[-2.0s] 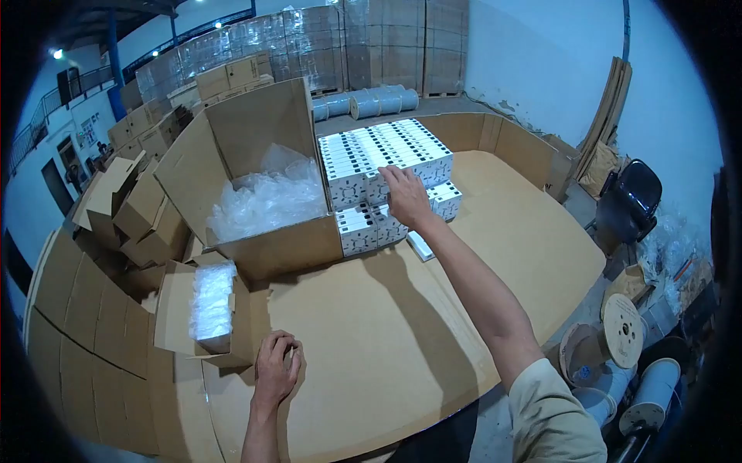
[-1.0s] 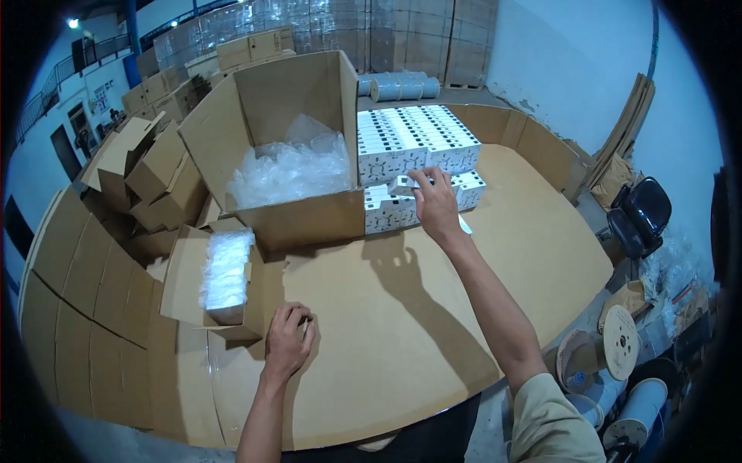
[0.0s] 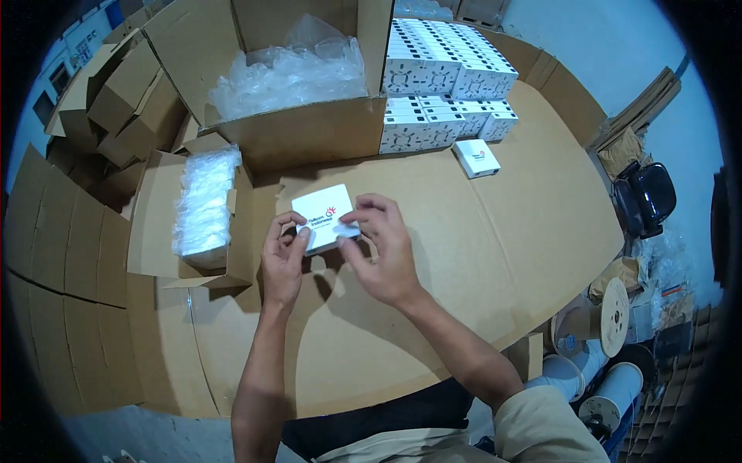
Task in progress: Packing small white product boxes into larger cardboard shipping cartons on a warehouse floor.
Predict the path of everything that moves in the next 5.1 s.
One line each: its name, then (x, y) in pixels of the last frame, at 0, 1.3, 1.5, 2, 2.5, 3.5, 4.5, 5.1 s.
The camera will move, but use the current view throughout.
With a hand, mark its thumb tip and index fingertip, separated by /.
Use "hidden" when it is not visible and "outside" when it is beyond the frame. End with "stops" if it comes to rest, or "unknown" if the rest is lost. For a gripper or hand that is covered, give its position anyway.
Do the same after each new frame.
clear plastic bag: hidden hidden hidden hidden (268, 76) (336, 235) (347, 268) (339, 272)
left hand: (305, 230)/(303, 220) (289, 239)/(275, 202) (295, 164)/(297, 143) (272, 96)/(274, 82) (247, 95)/(257, 85) (311, 231)/(296, 208) (317, 255)/(320, 259) (304, 272)/(307, 270)
right hand: (345, 243)/(345, 216) (396, 233)/(389, 201) (390, 238)/(383, 211) (390, 245)/(383, 226) (391, 245)/(385, 232) (393, 237)/(385, 229) (384, 243)/(369, 247) (366, 257)/(354, 256)

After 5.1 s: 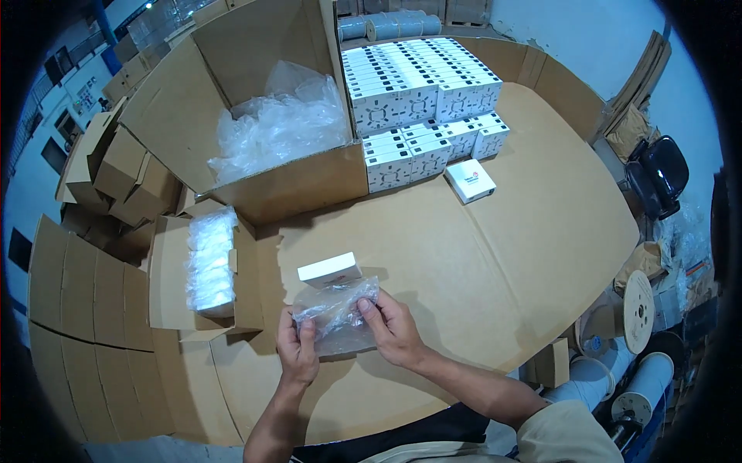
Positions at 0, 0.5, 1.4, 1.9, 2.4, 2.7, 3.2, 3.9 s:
clear plastic bag: (339, 315) (340, 316) (353, 320) (339, 314) (342, 305) (341, 305) (338, 314) (335, 323)
left hand: (307, 317)/(310, 314) (312, 306)/(313, 304) (319, 300)/(307, 296) (301, 300)/(290, 293) (312, 300)/(320, 296) (303, 301)/(311, 303) (296, 292)/(304, 293) (305, 297)/(305, 293)
right hand: (361, 300)/(352, 298) (366, 296)/(357, 294) (376, 277)/(364, 283) (357, 293)/(360, 294) (376, 283)/(373, 291) (375, 282)/(372, 292) (362, 287)/(357, 287) (330, 302)/(328, 290)

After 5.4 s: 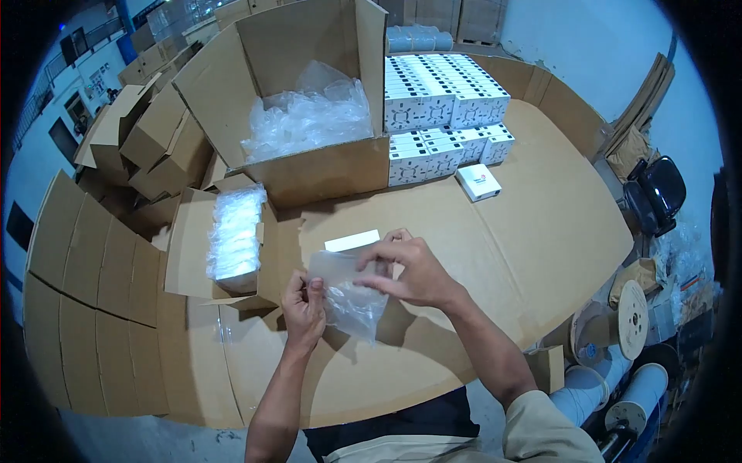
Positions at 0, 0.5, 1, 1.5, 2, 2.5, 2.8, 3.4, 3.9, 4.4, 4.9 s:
small white product box with logo: (351, 243) (351, 243) (351, 246) (354, 243) (381, 198) (365, 217) (363, 234) (356, 253) (351, 276) (347, 258) (354, 260)
clear plastic bag: (349, 294) (352, 287) (347, 273) (350, 278) (357, 278) (355, 279) (355, 278) (352, 278) (354, 288) (350, 268) (353, 257)
left hand: (321, 280)/(319, 289) (372, 305)/(338, 271) (344, 287)/(317, 264) (350, 285)/(322, 264) (354, 290)/(326, 265) (352, 288)/(324, 265) (353, 288)/(325, 265) (350, 284)/(323, 262) (336, 270)/(320, 257) (316, 251)/(310, 245) (310, 251)/(309, 248)
right hand: (360, 290)/(363, 273) (368, 269)/(367, 265) (374, 253)/(362, 228) (379, 247)/(363, 231) (401, 212)/(409, 201) (390, 222)/(397, 211) (388, 229)/(393, 217) (374, 239)/(378, 230) (365, 244)/(363, 240) (368, 239)/(367, 235) (378, 232)/(376, 227)

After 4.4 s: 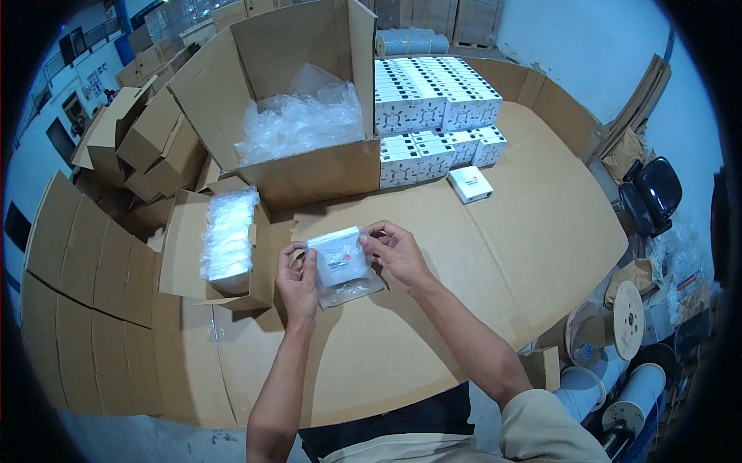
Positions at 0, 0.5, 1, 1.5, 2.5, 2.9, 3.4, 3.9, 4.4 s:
small white product box with logo: (340, 258) (346, 260) (339, 260) (342, 261) (346, 263) (343, 264) (349, 261) (336, 266) (234, 247)
clear plastic bag: (343, 269) (345, 258) (337, 252) (342, 258) (343, 258) (342, 261) (348, 258) (335, 265) (232, 246)
left hand: (310, 252)/(304, 246) (304, 251)/(303, 249) (314, 254)/(297, 233) (329, 259)/(329, 249) (316, 249)/(307, 264) (316, 252)/(308, 264) (340, 270)/(334, 257) (345, 275)/(322, 248) (328, 380)/(311, 354)
right hand: (361, 240)/(360, 235) (370, 233)/(369, 228) (354, 253)/(353, 223) (353, 258)/(348, 246) (362, 254)/(356, 236) (354, 264)/(348, 248) (354, 265)/(349, 248) (362, 264)/(351, 249) (273, 255)/(268, 233)

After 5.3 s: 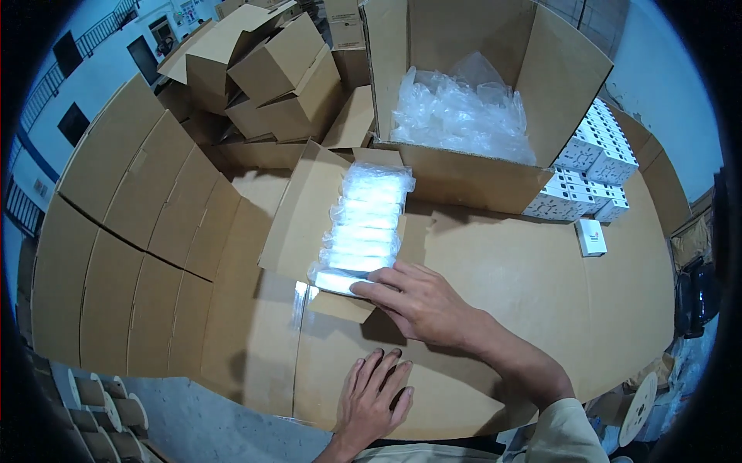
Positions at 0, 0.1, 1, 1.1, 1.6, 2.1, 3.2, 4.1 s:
small white product box with logo: (340, 284) (340, 285) (358, 286) stops
clear plastic bag: (337, 281) (337, 283) (358, 285) stops
small white product box with logo: (604, 168) (604, 168) (604, 168) (604, 168) (604, 168) (599, 171) (541, 244) (472, 260)
left hand: (409, 390)/(406, 366) (409, 390)/(406, 365) (454, 341)/(457, 310) (464, 316)/(465, 285) (453, 281)/(460, 257) (465, 276)/(469, 253) (459, 275)/(461, 250) (454, 271)/(451, 246)
right hand: (381, 304)/(358, 285) (381, 306)/(358, 286) (487, 279)/(480, 238) (516, 268)/(515, 227) (605, 191)/(614, 162) (601, 179)/(606, 162) (547, 258)/(552, 236) (491, 278)/(494, 259)

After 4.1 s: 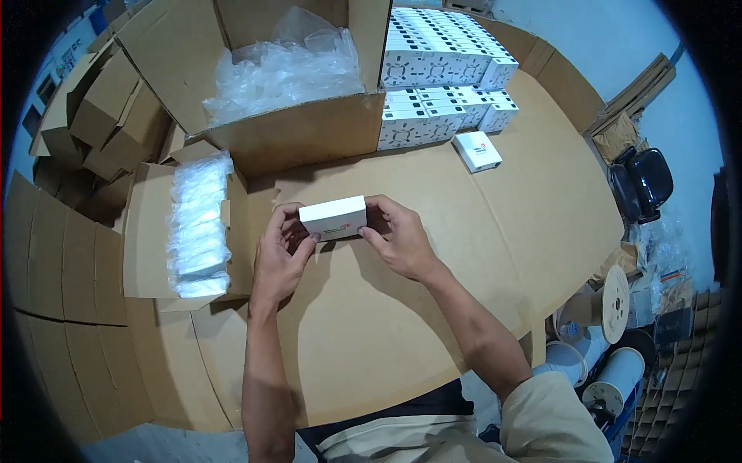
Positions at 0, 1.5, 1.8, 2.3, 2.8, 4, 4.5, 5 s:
clear plastic bag: hidden hidden hidden (232, 52) (239, 66) (345, 279) (345, 288) (337, 275)
left hand: (317, 236)/(305, 210) (246, 96)/(255, 83) (211, 140)/(239, 117) (214, 53)/(218, 52) (225, 104)/(226, 97) (312, 262)/(322, 277) (307, 268)/(311, 268) (295, 265)/(291, 261)
right hand: (363, 229)/(360, 209) (392, 248)/(382, 221) (393, 248)/(386, 234) (387, 244)/(382, 233) (396, 225)/(394, 217) (361, 253)/(367, 245) (351, 269)/(355, 261) (341, 285)/(352, 252)

